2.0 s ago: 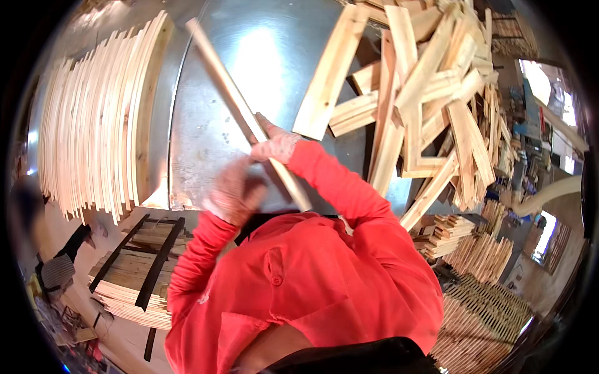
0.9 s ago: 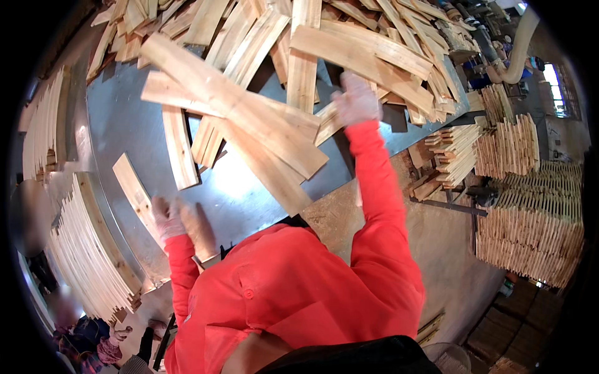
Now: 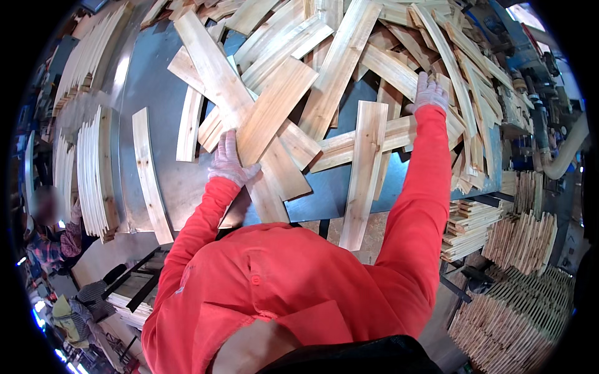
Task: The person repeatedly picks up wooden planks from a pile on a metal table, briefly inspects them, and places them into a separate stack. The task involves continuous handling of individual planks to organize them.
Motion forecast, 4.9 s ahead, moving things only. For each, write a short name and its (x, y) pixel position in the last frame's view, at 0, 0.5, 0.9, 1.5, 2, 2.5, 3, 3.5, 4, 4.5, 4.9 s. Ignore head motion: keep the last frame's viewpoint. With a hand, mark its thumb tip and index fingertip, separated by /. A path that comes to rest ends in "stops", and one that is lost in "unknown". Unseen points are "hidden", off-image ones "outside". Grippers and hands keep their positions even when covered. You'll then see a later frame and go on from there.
wide tan wooden plank: (270, 117) (272, 116) (238, 134) (211, 133) (199, 151) (180, 166) (159, 162) (153, 149) stops
pinkish wooden plank: (407, 82) (378, 159) (334, 111) (235, 112) (235, 112) (235, 112) (235, 112) (211, 95) (214, 151) stops
broad light wooden plank: (229, 93) (229, 93) (229, 93) (196, 104) (187, 127) (184, 172) (160, 148) (111, 110) (111, 172) stops
wide knotted wooden plank: hidden hidden hidden hidden hidden hidden hidden hidden (244, 6) (231, 37) (164, 28)
left hand: (256, 167)/(230, 130) (260, 164)/(227, 130) (233, 138)/(226, 135) (222, 151)/(213, 142) (178, 134)/(189, 133) (187, 181)/(193, 170) (168, 193)/(179, 178) (114, 119)/(114, 120) (164, 84)/(149, 70) (187, 92)/(190, 76) (173, 70)/(162, 53)
right hand: (409, 98)/(424, 74) (346, 199)/(384, 191) (309, 134)/(345, 111) outside (212, 171)/(214, 159) (196, 211)/(194, 183) (177, 170)/(184, 145) (198, 118)/(214, 95) (229, 46)/(272, 35) (227, 35)/(257, 23) (168, 27)/outside

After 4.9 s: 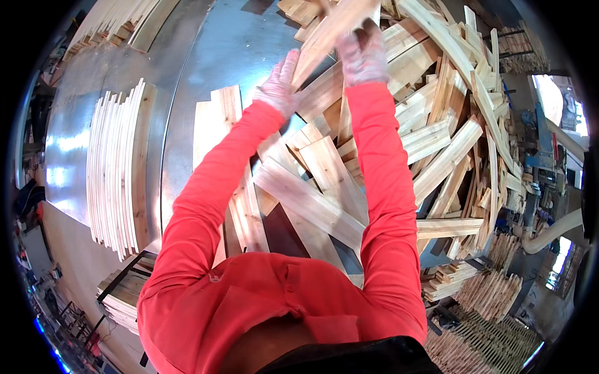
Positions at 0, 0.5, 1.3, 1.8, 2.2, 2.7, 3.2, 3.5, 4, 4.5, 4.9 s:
wide tan wooden plank: (241, 187) (241, 187) (241, 187) (241, 187) (241, 187) (241, 187) (241, 187) (241, 187) (240, 186) (211, 192) (198, 178)
pinkish wooden plank: (309, 204) (309, 204) (309, 204) (312, 191) (250, 205) (233, 183) (210, 195) (200, 174) (176, 189) (173, 189) (180, 184)
long pale wooden plank: (304, 229) (304, 229) (304, 229) (304, 229) (304, 229) (304, 229) (300, 222) (229, 214) (192, 215) (178, 202) (183, 197)
wide knotted wooden plank: (328, 37) (246, 122) (225, 156) (242, 205) (246, 218) (239, 216) (214, 221) hidden hidden hidden hidden
narrow pale wooden plank: hidden (374, 37) (319, 84) (348, 206) stops
left hand: (303, 94)/(294, 60) (242, 188)/(251, 171) (231, 209)/(236, 199) (234, 211)/(237, 204) (257, 225)/(255, 215) (254, 220)/(253, 209) (207, 197)/(200, 190) (220, 223)/(189, 201) (186, 221)/(154, 195) (186, 225)/(152, 208) (189, 226)/(155, 204)
right hand: (336, 42)/(378, 25) (351, 89)/(385, 74) (287, 124)/(319, 102) (345, 244)/(361, 215) (289, 234)/(320, 206) (265, 241)/(284, 212) (300, 265)/(319, 231) (230, 230)/(236, 207) (242, 245)/(261, 208) (212, 245)/(218, 199) (178, 231)/(204, 193)

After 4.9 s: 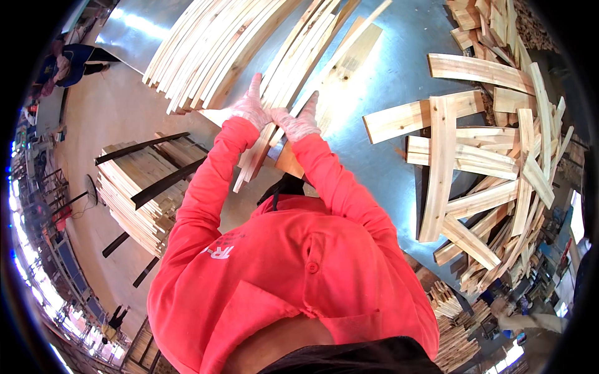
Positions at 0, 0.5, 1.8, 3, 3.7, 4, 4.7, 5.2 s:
wide tan wooden plank: (323, 75) (305, 99) hidden hidden hidden hidden hidden hidden
pinkish wooden plank: (285, 75) (297, 85) hidden hidden hidden hidden hidden hidden
long pale wooden plank: (292, 84) (304, 94) hidden hidden hidden hidden hidden hidden
reddish knotted wooden plank: hidden (365, 90) (355, 113) (432, 109) (390, 65) (393, 71) (295, 91) (291, 87)
yellowish wooden plank: hidden hidden hidden hidden (381, 57) (381, 57) (380, 98) (406, 107)
left hand: (284, 114)/(252, 76) (297, 116)/(270, 79) (268, 125)/(260, 117) (288, 139)/(269, 114) (354, 188)/(333, 122) (359, 176)/(352, 121) (288, 149)/(284, 141) (276, 148)/(267, 128)
right hand: (268, 113)/(310, 94) (351, 131)/(382, 115) (352, 154)/(374, 131) (340, 151)/(355, 125) (358, 119)/(382, 99) (386, 119)/(393, 93) (362, 137)/(392, 122) (407, 144)/(401, 113)

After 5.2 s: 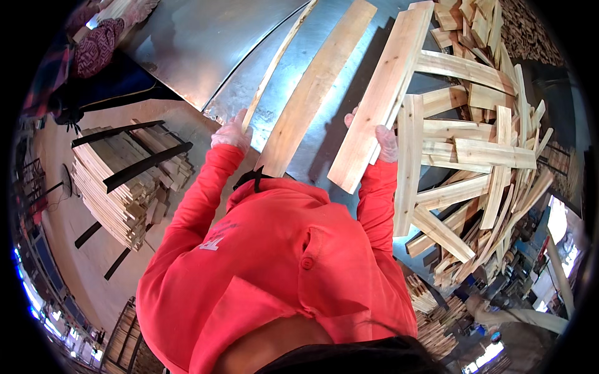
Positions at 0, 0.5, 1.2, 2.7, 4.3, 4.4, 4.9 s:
narrow pale wooden plank: (409, 166) (409, 166) (409, 166) hidden (406, 165) (402, 169) (331, 113)
reddish knotted wooden plank: (271, 70) (309, 62) (326, 86) (418, 313) hidden hidden hidden
tan bark-edged wooden plank: (314, 89) (338, 68) (315, 83) (420, 313) hidden hidden hidden
yellowish wooden plank: (382, 93) (372, 107) (373, 110) (465, 207) (245, 196) (238, 195) (156, 262)
left hand: (250, 130)/(244, 110) (299, 145)/(282, 109) (310, 111)/(310, 93) (413, 210)/(419, 193) (263, 233)/(248, 219) (260, 234)/(245, 221) (214, 264)/(197, 264)
right hand: (380, 128)/(376, 101) (347, 135)/(366, 119) (293, 148)/(331, 118) (407, 300)/(403, 305) (383, 189)/(411, 173) (381, 188)/(408, 171) (335, 151)/(358, 128)

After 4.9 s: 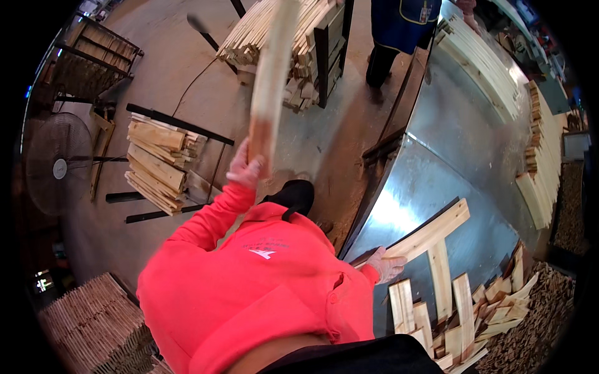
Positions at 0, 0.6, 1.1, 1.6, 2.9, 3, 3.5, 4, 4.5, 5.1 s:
narrow pale wooden plank: (421, 238) (423, 240) (408, 243) (437, 251) (416, 229) (416, 232) (441, 216) (426, 200) stops
light knotted wooden plank: (440, 276) (440, 276) (440, 276) (440, 276) (408, 236) (412, 241) (431, 213) (422, 222) stops
yellowish wooden plank: (271, 84) (300, 13) hidden hidden hidden hidden hidden hidden hidden hidden
pale wooden plank: (420, 322) (420, 322) (420, 322) (400, 332) (422, 266) (424, 273) (442, 241) (443, 255) hidden hidden
wide streaked wooden plank: hidden hidden hidden hidden (432, 329) (432, 329) (429, 340) (424, 322) (442, 300) (330, 9)
slim pinkish wooden plank: hidden hidden hidden hidden (421, 368) (421, 368) (421, 368) (421, 368) (417, 352) (428, 320)
left hand: (259, 155)/(253, 135) (304, 40)/(304, 38) (397, 231)/(399, 239) (420, 257)/(448, 246) (393, 226)/(386, 239) (392, 232)/(387, 238) (397, 211)/(410, 195) (428, 278)/(403, 287) (397, 252)/(412, 243) (308, 27)/(302, 13)
right hand: (383, 251)/(407, 262) (384, 241)/(405, 260) (398, 267)/(395, 262) (387, 305)/(402, 296) (389, 251)/(406, 272) (416, 255)/(416, 264) (415, 309)/(434, 303) (396, 295)/(416, 296) (367, 344)/(367, 365) (391, 288)/(405, 303)

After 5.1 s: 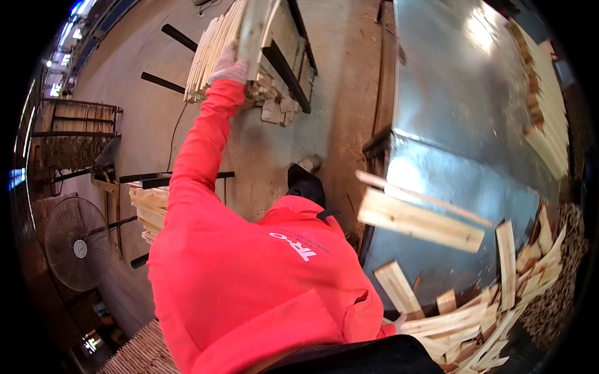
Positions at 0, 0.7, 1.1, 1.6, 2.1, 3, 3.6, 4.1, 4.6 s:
narrow pale wooden plank: (426, 199) (426, 199) (429, 203) (448, 185) (458, 189) (462, 232) (462, 232) hidden hidden
light knotted wooden plank: (419, 221) (419, 221) (433, 225) (445, 195) (455, 198) (458, 237) (458, 237) hidden hidden
slim pinkish wooden plank: (445, 323) (422, 287) (421, 278) (442, 208) (454, 209) (454, 241) (454, 241) hidden hidden
light wooden plank: hidden (408, 338) (408, 338) (408, 338) (455, 225) (452, 245) (452, 245) hidden hidden
striped wooden plank: (398, 288) (398, 288) (398, 288) (398, 288) (398, 288) (398, 288) (398, 288) (416, 317) (434, 278)
golden knotted wooden plank: hidden hidden hidden hidden hidden (421, 336) (417, 291) (417, 296) (434, 195)
orange-grained wooden plank: hidden hidden hidden hidden hidden (452, 304) (426, 274) (415, 291) (439, 189)
golden wooden plank: hidden hidden hidden hidden hidden (428, 345) (428, 345) (423, 293) (438, 218)
left hand: (245, 56)/(235, 43) (346, 105)/(357, 80) (373, 231)/(414, 210) (397, 192)/(428, 169) (401, 200)/(432, 170) (400, 317)/(404, 314) (408, 279)/(404, 272) (413, 280)/(411, 274) (401, 186)/(407, 167)
right hand: (409, 290)/(426, 301) (411, 278)/(413, 275) (394, 255)/(391, 254) (410, 284)/(417, 305) (424, 205)/(430, 213) (404, 332)/(404, 325) (410, 308)/(427, 319) (396, 300)/(424, 301) (428, 274)/(427, 270)

